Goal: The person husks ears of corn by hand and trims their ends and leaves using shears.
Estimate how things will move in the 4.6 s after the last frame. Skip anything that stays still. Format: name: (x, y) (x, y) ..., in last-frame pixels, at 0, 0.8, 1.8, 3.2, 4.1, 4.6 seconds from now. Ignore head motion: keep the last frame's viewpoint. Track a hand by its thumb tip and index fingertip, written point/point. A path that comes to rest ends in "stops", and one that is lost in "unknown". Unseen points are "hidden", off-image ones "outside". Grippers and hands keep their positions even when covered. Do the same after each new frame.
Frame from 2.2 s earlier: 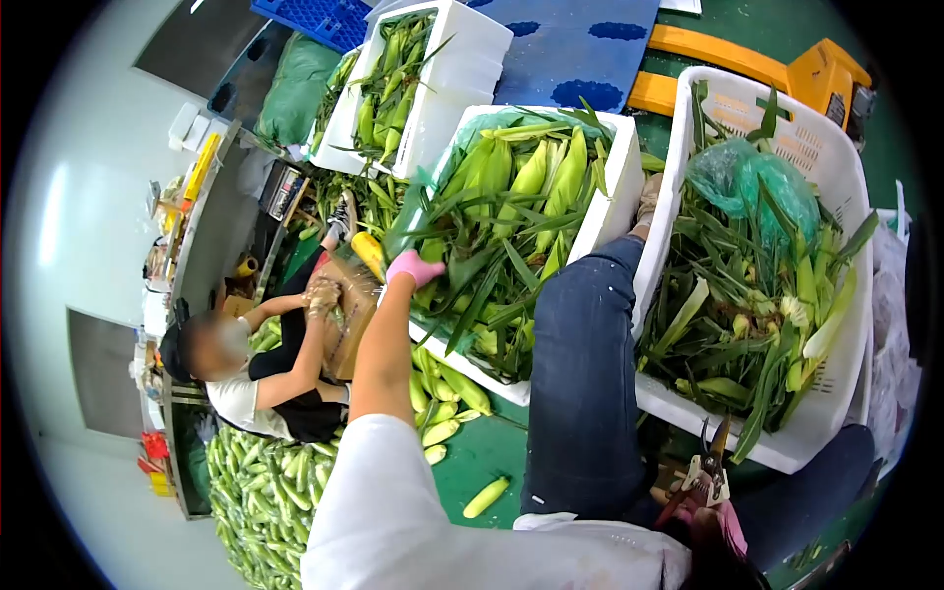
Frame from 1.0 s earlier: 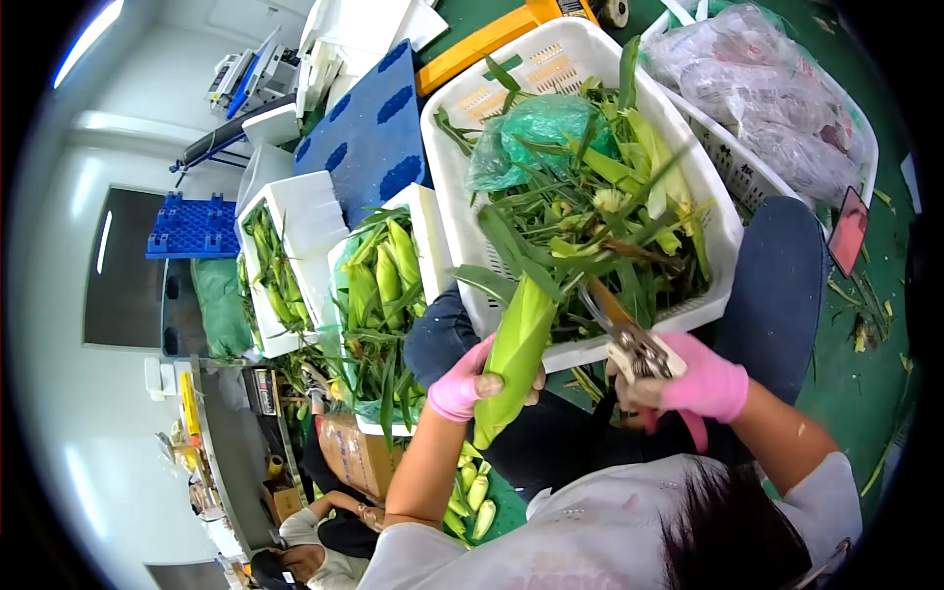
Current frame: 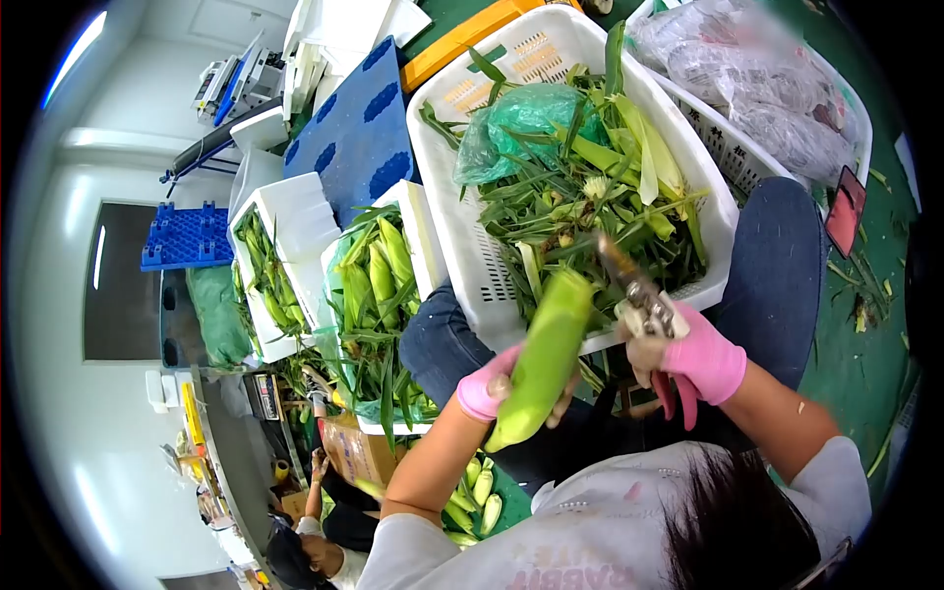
red-handled shears: (646, 302) (604, 319) (564, 333) (590, 384) (618, 280) (635, 269)
ear of corn: (543, 358) (515, 296) (442, 405) hidden hidden hidden
ear of corn: (381, 280) (381, 280) (381, 280) (378, 276) (523, 244) (555, 247)
left hand: (495, 384)/(575, 357) (468, 313)/(493, 270) (410, 406)/(456, 367) (378, 294)/(374, 289) (507, 286)/(484, 231) (534, 282)/(513, 228)
right hand: (633, 352)/(625, 337) (586, 343)/(593, 297) (550, 376)/(548, 346) (583, 408)/(577, 391) (599, 325)/(615, 275) (627, 319)/(629, 276)

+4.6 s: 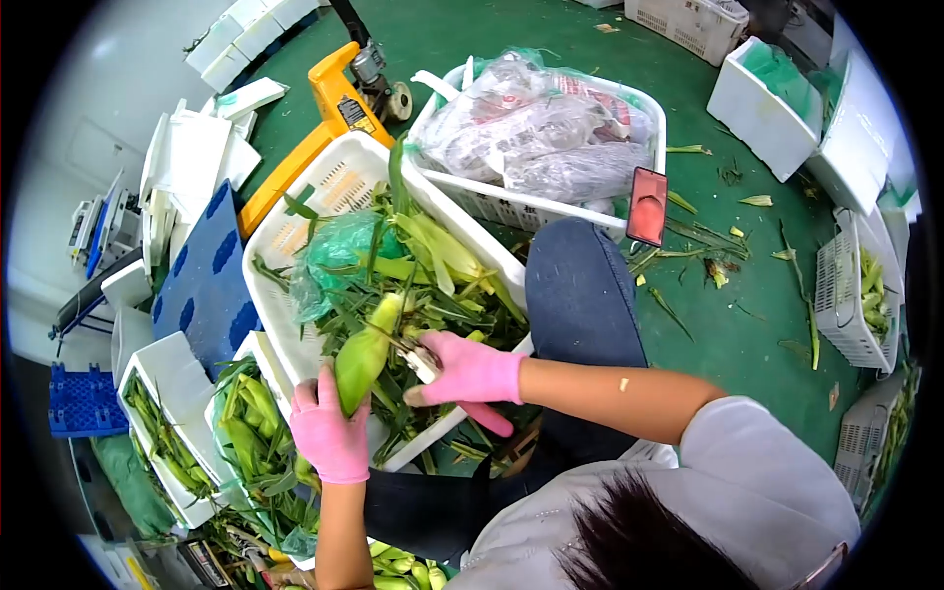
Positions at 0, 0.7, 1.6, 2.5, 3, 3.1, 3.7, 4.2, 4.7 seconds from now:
red-handled shears: (419, 361) (404, 355) (415, 326) (411, 398) (407, 426) (411, 432) (389, 402) (368, 389) (375, 374)
ear of corn: (360, 364) (343, 404) (342, 388) (359, 445) (340, 462) (353, 468) outside hidden hidden
ear of corn: (264, 404) (264, 404) (264, 404) (264, 404) (264, 404) (264, 404) (264, 404) (264, 404) (221, 378)
left hand: (357, 396)/(321, 360) (355, 433)/(328, 383) (292, 388)/(316, 349) (348, 450)/(384, 425) (332, 478)/(369, 439) (341, 483)/(391, 453) (409, 580)/(404, 582) (257, 447)/(256, 445) (238, 396)/(226, 387)
right hand: (416, 403)/(424, 367) (404, 370)/(399, 346) (406, 356)/(399, 322) (423, 436)/(388, 390) (432, 463)/(393, 439) (429, 469)/(385, 442) (392, 391)/(381, 409) (379, 394)/(367, 403) (391, 411)/(362, 386)

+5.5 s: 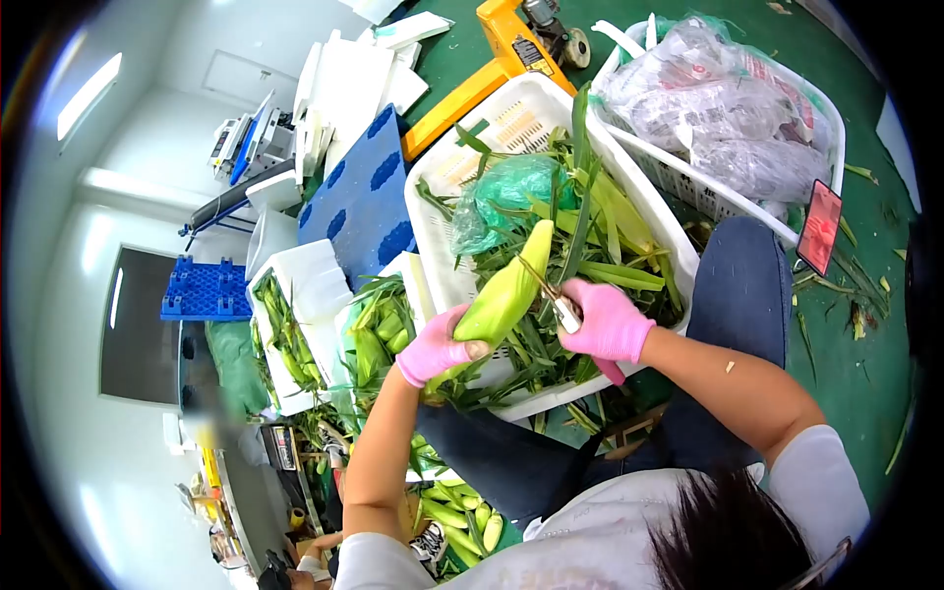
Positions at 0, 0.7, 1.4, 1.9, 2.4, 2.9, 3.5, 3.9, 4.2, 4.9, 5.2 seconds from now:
red-handled shears: (561, 305) (558, 310) (579, 300) (558, 348) (544, 360) (556, 331) (542, 312) (537, 322) (580, 272) (559, 297) (561, 291)
ear of corn: (497, 305) (508, 310) (454, 342) (487, 366) (469, 406) (445, 544) hidden hidden hidden hidden hidden
ear of corn: (371, 351) (371, 351) (371, 351) (371, 351) (371, 351) (371, 351) (376, 349) (285, 353) (493, 292) (495, 316) (491, 306)
left hand: (489, 350)/(495, 315) (498, 327)/(495, 278) (443, 333)/(454, 312) (495, 393)/(500, 345) (459, 429)/(499, 398) (472, 541)/(461, 531) (395, 363)/(381, 367) (295, 374)/(297, 343) (470, 296)/(494, 281) (468, 319)/(524, 315) (464, 344)/(463, 305)
right hand: (564, 334)/(564, 304) (555, 349)/(548, 303) (565, 332)/(572, 277) (560, 372)/(554, 346) (550, 399)/(542, 380) (559, 311)/(551, 329) (543, 310)/(534, 315) (537, 330)/(528, 327) (560, 305)/(571, 247) (567, 323)/(554, 273) (561, 314)/(570, 307)

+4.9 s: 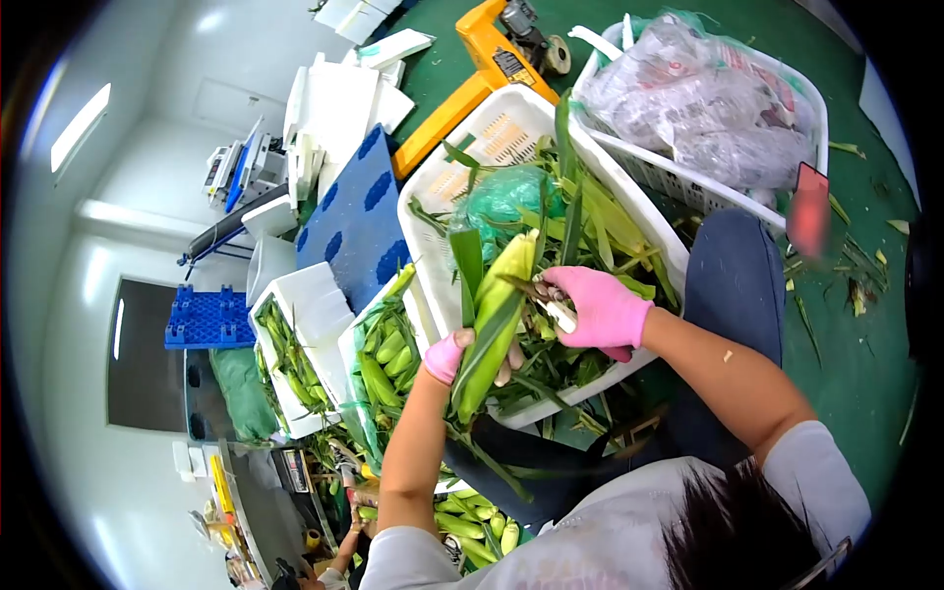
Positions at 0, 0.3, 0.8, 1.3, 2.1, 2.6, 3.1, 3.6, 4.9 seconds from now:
red-handled shears: (552, 304) (554, 298) (540, 339) (571, 300) (566, 298) (557, 348) (549, 373) (542, 351) (492, 378)
ear of corn: (491, 327) (487, 318) (495, 359) (514, 272) (471, 345) (492, 387) (464, 391) (461, 343) hidden
left hand: (465, 332)/(521, 324) (464, 357)/(461, 319) (467, 375)/(507, 322) (462, 339)/(461, 316) (484, 342)/(456, 322) (498, 390)/(507, 350) (450, 394)/(500, 392) (477, 355)/(478, 319) (389, 377)/(380, 390)
right hand: (561, 328)/(546, 281) (556, 321)/(564, 313) (549, 374)/(530, 326) (549, 320)/(565, 275) (547, 325)/(545, 266) (553, 375)/(538, 321) (559, 414)/(535, 392) (538, 387)/(528, 371) (497, 406)/(499, 397)

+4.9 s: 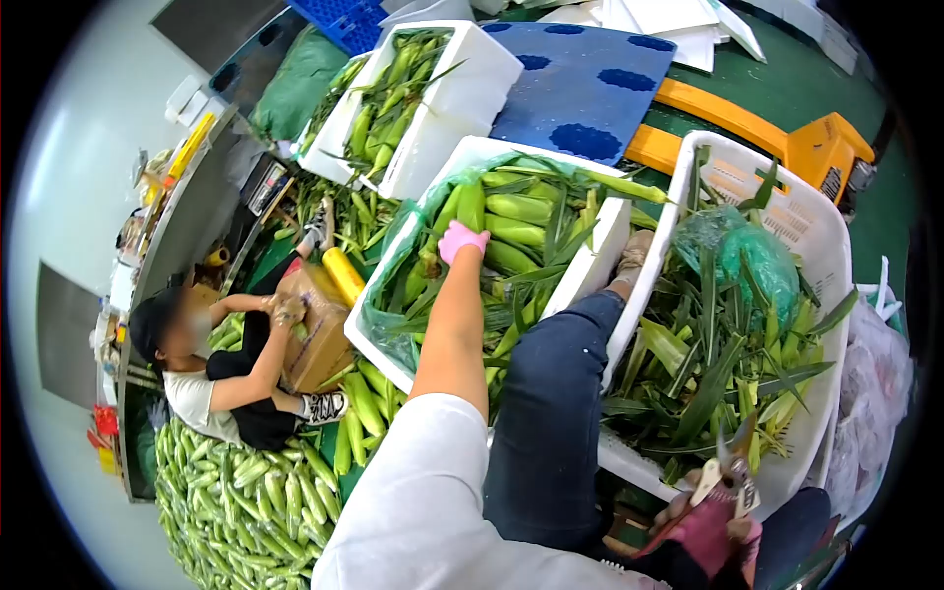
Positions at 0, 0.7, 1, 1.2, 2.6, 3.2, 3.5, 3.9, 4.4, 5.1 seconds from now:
red-handled shears: (726, 476) (753, 454) (750, 452) (757, 459) (762, 462) (756, 498) (731, 524) (764, 468) (799, 311) (674, 432)
ear of corn: (470, 211) (698, 372) (694, 382) (676, 341) (670, 387) (661, 467) (650, 458) (524, 449) (361, 414) hidden
green plastic bag: (737, 260) (737, 260) (737, 260) (737, 260) (737, 260) (737, 260) (737, 260) (737, 260) (737, 260) (715, 318)
left hand: (488, 233)/(460, 231) (696, 442)/(725, 364) (701, 461)/(713, 382) (700, 409)/(706, 355) (724, 428)/(715, 386) (685, 519)/(701, 476) (660, 508)/(684, 465) (524, 491)/(567, 416) (379, 437)/(363, 422) (561, 260)/(551, 258)
right hand: (720, 520)/(689, 480) (727, 484)/(772, 423) (738, 473)/(759, 437) (736, 490)/(734, 480) (739, 494)/(759, 444) (730, 530)/(739, 508) (709, 567)/(712, 525) (758, 474)/(746, 457) (788, 320)/(800, 289) (665, 452)/(671, 421)

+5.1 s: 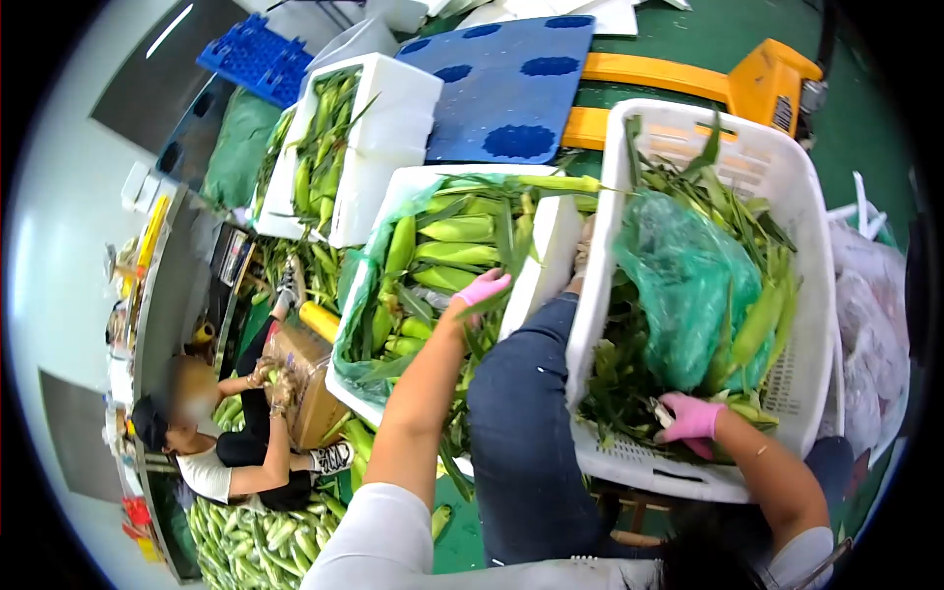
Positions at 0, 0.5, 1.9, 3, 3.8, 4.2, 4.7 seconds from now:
red-handled shears: (665, 417) (777, 412) (815, 423) (839, 445) (758, 442) (769, 423) (751, 451)
ear of corn: hidden hidden (769, 313) (713, 385) (746, 401) (772, 383) (747, 397)
left hand: (510, 273)/(504, 272) (485, 265)/(493, 269) (732, 360)/(749, 292) (705, 406)/(725, 334) (734, 362)/(748, 336) (711, 368)/(753, 330) (768, 421)/(745, 357)
right hand: (659, 440)/(662, 406) (761, 425)/(759, 403) (797, 445)/(820, 382) (837, 464)/(820, 449) (755, 470)/(750, 443) (753, 448)/(752, 412) (722, 491)/(747, 426)

